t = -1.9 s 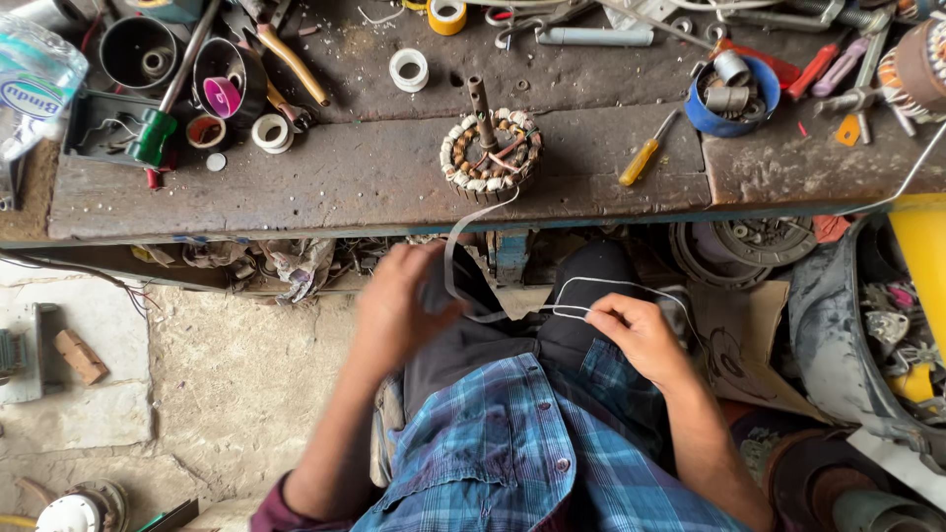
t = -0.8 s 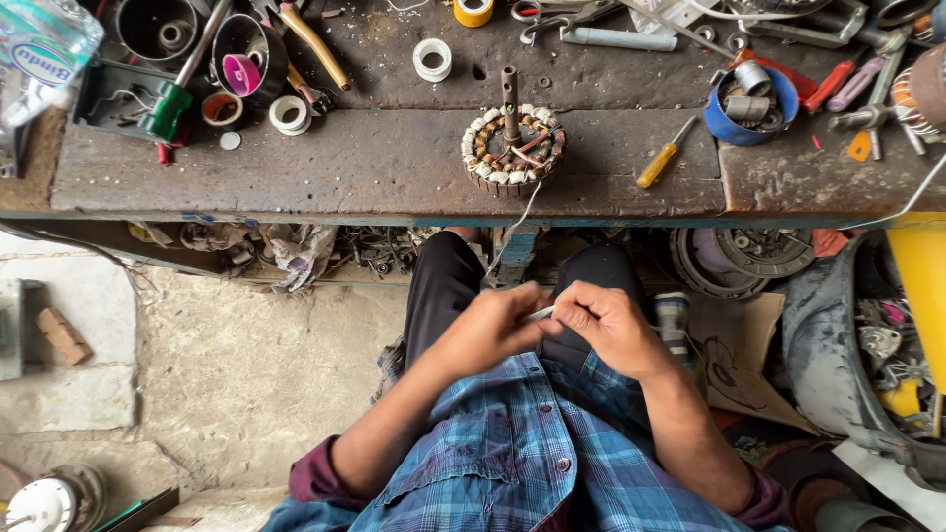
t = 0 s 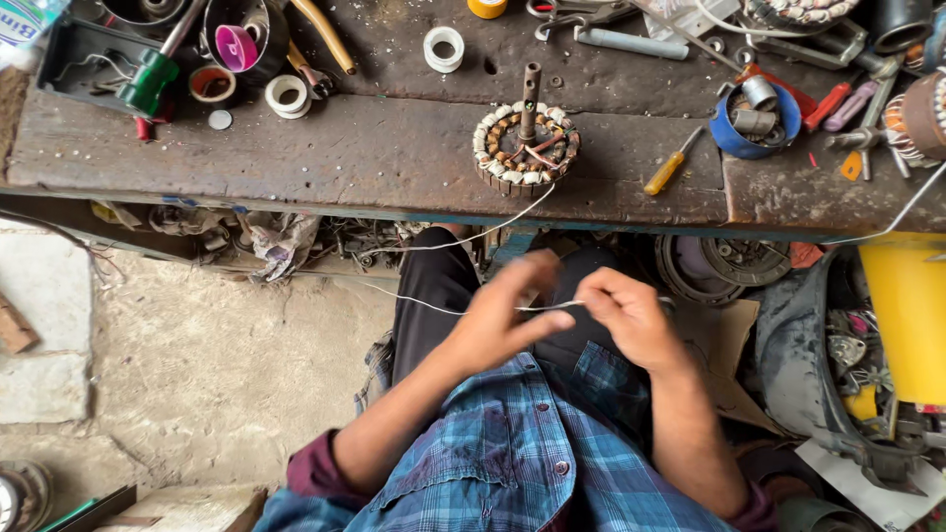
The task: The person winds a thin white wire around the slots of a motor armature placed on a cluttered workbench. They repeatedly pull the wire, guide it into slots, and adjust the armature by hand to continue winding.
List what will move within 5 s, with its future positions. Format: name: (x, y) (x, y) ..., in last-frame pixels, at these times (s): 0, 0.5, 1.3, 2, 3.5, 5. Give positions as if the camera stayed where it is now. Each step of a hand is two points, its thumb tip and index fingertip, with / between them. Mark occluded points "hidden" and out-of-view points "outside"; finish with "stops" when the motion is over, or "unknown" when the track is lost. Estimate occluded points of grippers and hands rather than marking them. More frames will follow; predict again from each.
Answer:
thin white wire: (421, 303) (441, 260) (452, 243) (548, 193) (546, 164) (555, 157)
left hand: (563, 316)/(547, 275) (218, 214)/(239, 256) (541, 276)/(531, 273) (541, 217)/(533, 171) (513, 195)/(493, 125) (521, 193)/(496, 128)
right hand: (584, 295)/(583, 303) (652, 306)/(652, 312) (576, 289)/(577, 291) (566, 219)/(557, 215) (540, 148)/(554, 144) (542, 139)/(539, 132)

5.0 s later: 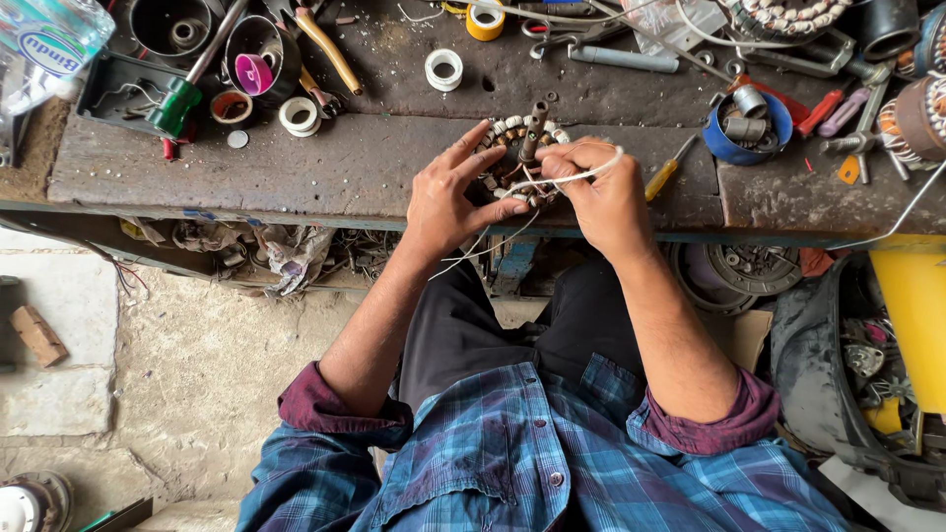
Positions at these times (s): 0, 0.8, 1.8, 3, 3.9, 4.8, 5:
thin white wire: (559, 179) (558, 183) (554, 175) (532, 213) (528, 225) (593, 247) (619, 276)
right hand: (546, 162)/(543, 155) (541, 154)/(539, 150) (541, 151)/(540, 145) (523, 184)/(531, 176) (548, 216)/(542, 222) (707, 336)/(707, 343) (748, 377)/(746, 381)

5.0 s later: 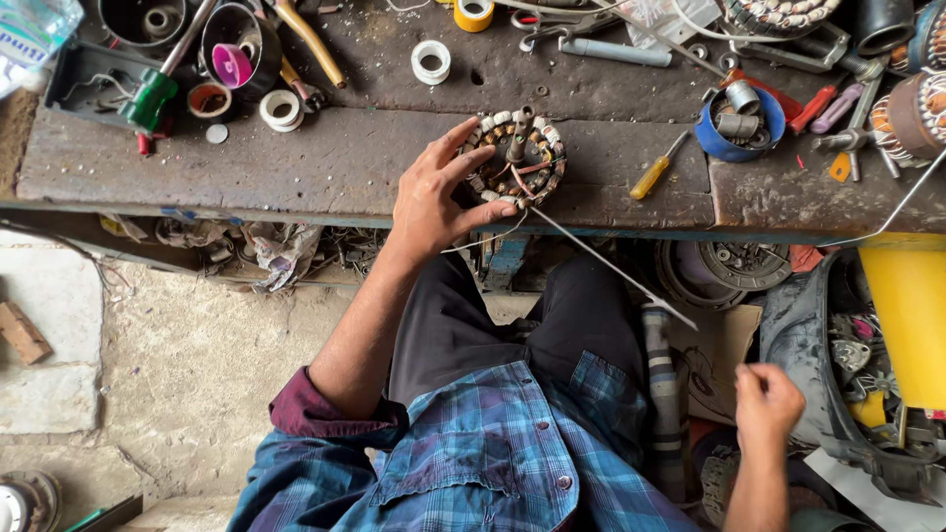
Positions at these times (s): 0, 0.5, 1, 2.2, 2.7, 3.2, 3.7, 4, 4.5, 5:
thin white wire: (613, 267) (592, 286) (555, 266) (578, 307) (586, 274) (631, 310) (590, 295) (531, 248) (557, 268) (544, 278)
left hand: (516, 213)/(491, 149) (513, 213)/(489, 145) (509, 216)/(484, 147) (506, 213)/(486, 151) (491, 186)/(485, 154) (489, 186)/(485, 154) (480, 194)/(467, 164) (492, 243)/(477, 225) (515, 225)/(515, 231) (516, 219)/(520, 225)
right hand: (740, 366)/(738, 371) (657, 308)/(668, 296) (578, 315)/(572, 325) (604, 297)/(614, 273) (626, 297)/(625, 323) (727, 361)/(720, 384) (653, 297)/(659, 290) (546, 270)/(535, 267) (573, 301)/(560, 315) (553, 314)/(544, 322)

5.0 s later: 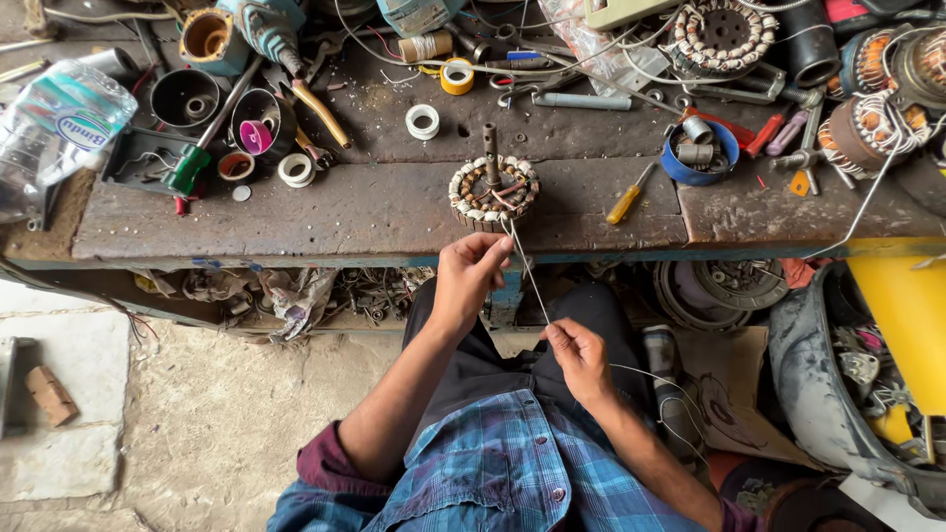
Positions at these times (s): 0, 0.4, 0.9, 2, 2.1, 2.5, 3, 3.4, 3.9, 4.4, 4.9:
round motor armature with shaft: (494, 192) (494, 192) (494, 192) (516, 194) (515, 191) (507, 187) (497, 188) stops
thin white wire: (538, 296) (542, 296) (564, 302) (634, 308) (639, 306) (648, 300) (642, 312) (622, 294) (558, 269) (529, 245) (530, 266)
left hand: (506, 242)/(511, 248) (505, 235)/(508, 243) (508, 258)/(508, 257) (517, 215)/(516, 209) (518, 216)/(521, 207) (508, 227)/(519, 210) (500, 232)/(502, 208) (501, 235)/(509, 217) (500, 232)/(499, 221) stops
right hand: (550, 331)/(544, 340) (555, 335)/(550, 342) (592, 349)/(587, 351) (723, 379)/(719, 383) (734, 378)/(731, 384) (756, 376)/(753, 380) (745, 375)/(739, 385) (699, 336)/(706, 333) (538, 256)/(543, 240) (538, 258)/(525, 260) (508, 277)/(506, 256)

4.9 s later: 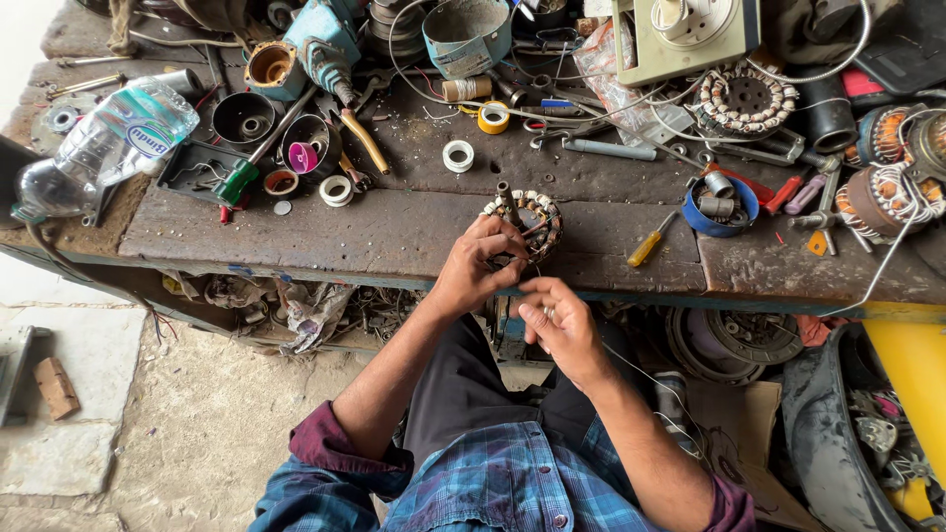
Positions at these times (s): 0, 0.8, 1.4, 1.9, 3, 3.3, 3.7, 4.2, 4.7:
thin white wire: (545, 303) (538, 293) (541, 308) (538, 358) (511, 336) (545, 356) (577, 332) (560, 353) (547, 371)
left hand: (521, 267)/(520, 257) (526, 281)/(534, 254) (515, 291)/(536, 268) (506, 324)/(500, 308) (418, 299)/(424, 296) (459, 282)/(440, 299) (511, 289)/(531, 262) (509, 284)/(529, 262) (564, 384)/(565, 351)
right hand: (525, 312)/(523, 292) (542, 303)/(529, 305) (540, 324)/(532, 327) (527, 381)/(511, 385) (621, 370)/(612, 374) (597, 365)/(589, 371) (595, 370)/(588, 378) (574, 387)/(564, 369) (569, 382)/(562, 368)

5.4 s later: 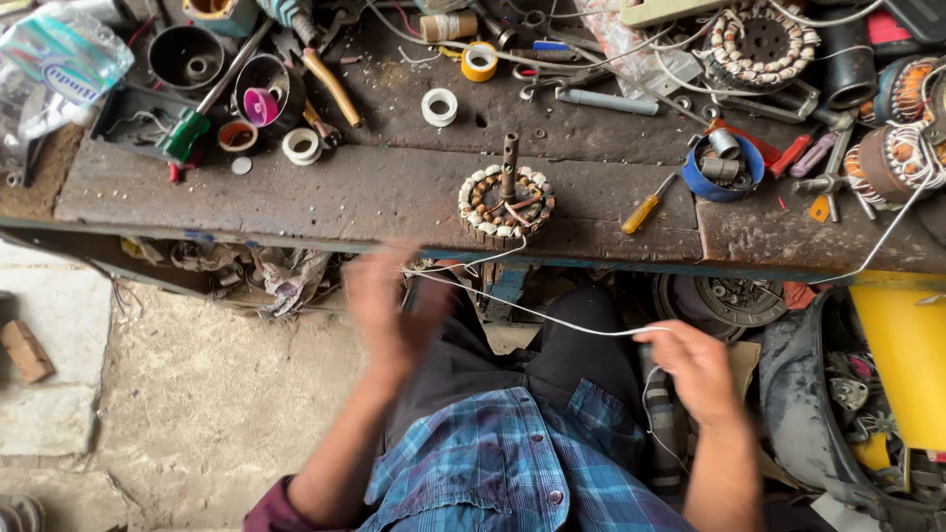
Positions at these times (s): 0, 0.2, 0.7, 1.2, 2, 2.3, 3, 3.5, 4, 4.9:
thin white wire: (532, 312) (498, 316) (469, 296) (472, 304) (478, 328) (437, 326) (541, 249) (535, 275) (524, 288) (522, 290)
left hand: (435, 285)/(412, 252) (580, 379)/(558, 337) (280, 222)/(297, 237) (560, 352)/(550, 296) (466, 318)/(454, 273) (546, 307)/(545, 299) (487, 201)/(459, 173) (487, 209)/(471, 181) stops
right hand: (657, 334)/(639, 338) (573, 346)/(568, 352) (656, 360)/(646, 367) (570, 322)/(561, 326) (613, 343)/(609, 341) (550, 314)/(553, 304) (572, 200)/(566, 196) (541, 213)/(539, 207) (530, 221)/(526, 215) (531, 226)/(522, 220)

